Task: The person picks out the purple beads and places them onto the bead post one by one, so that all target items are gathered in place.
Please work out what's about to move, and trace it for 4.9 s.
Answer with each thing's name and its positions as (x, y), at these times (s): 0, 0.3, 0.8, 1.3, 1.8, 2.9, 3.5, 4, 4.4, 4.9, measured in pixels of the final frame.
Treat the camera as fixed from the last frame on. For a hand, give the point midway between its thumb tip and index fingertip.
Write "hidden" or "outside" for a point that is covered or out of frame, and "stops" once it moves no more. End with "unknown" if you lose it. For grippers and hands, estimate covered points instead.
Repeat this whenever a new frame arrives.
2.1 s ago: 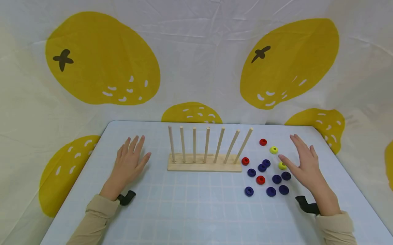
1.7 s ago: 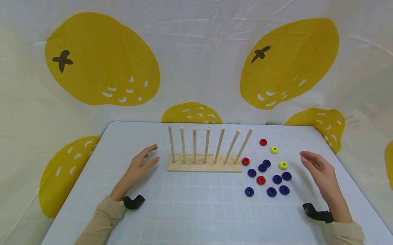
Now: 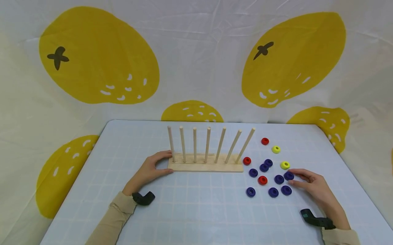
purple bead: (289, 176) (289, 176) (289, 175) (295, 170) (295, 163) (293, 145) (289, 131) (276, 122) (263, 114) (242, 107)
right hand: (290, 176) (289, 176) (290, 176) (296, 169) (297, 162) (295, 144) (291, 131) (277, 121) (264, 113) (242, 107)

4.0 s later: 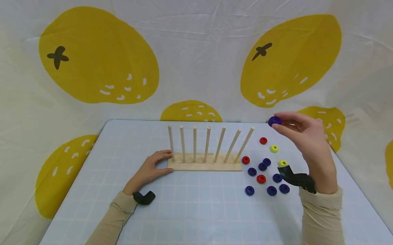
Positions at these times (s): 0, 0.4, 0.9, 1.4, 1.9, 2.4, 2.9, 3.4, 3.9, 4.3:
purple bead: (274, 122) (262, 113) (242, 106) (216, 103) (192, 105) (176, 107) (169, 121) (169, 128) (174, 159) (174, 159)
right hand: (276, 121) (263, 113) (242, 107) (216, 104) (191, 106) (176, 107) (169, 120) (169, 127) stops

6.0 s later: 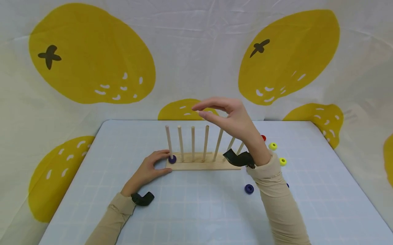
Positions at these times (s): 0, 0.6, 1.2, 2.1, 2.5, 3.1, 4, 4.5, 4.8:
right hand: (197, 113) (232, 112) (274, 118) (294, 149) (291, 166) (288, 182) (284, 186) (285, 186) (287, 185)

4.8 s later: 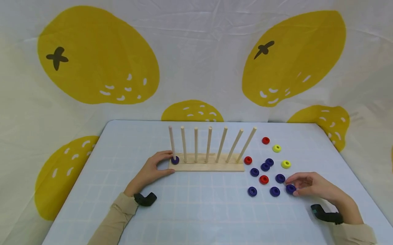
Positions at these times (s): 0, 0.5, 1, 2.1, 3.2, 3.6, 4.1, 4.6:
purple bead: (291, 189) (294, 187) (294, 179) (284, 147) (270, 119) (259, 113) (245, 108) (230, 104)
right hand: (291, 188) (295, 186) (294, 179) (286, 147) (272, 117) (261, 111) (246, 107) (230, 101)

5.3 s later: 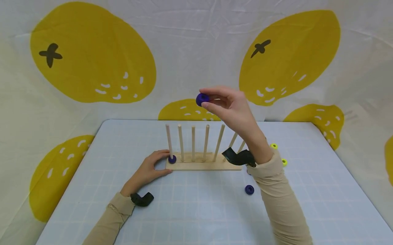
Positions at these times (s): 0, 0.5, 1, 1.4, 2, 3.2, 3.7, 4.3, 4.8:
purple bead: (203, 99) (184, 101) (172, 106) (167, 118) (168, 125) (168, 127) (172, 157) stops
right hand: (201, 99) (182, 101) (170, 105) (165, 117) (165, 126) (166, 127) (166, 128) (168, 119) (186, 111)

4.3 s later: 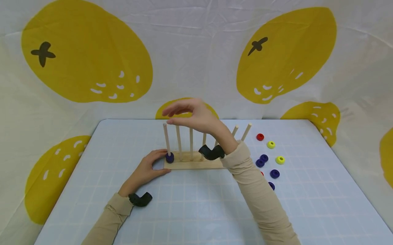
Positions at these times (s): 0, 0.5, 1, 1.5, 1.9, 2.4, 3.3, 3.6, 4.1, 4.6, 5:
right hand: (165, 118) (183, 111) (210, 117) (238, 123) (264, 123) (266, 136) (266, 156) stops

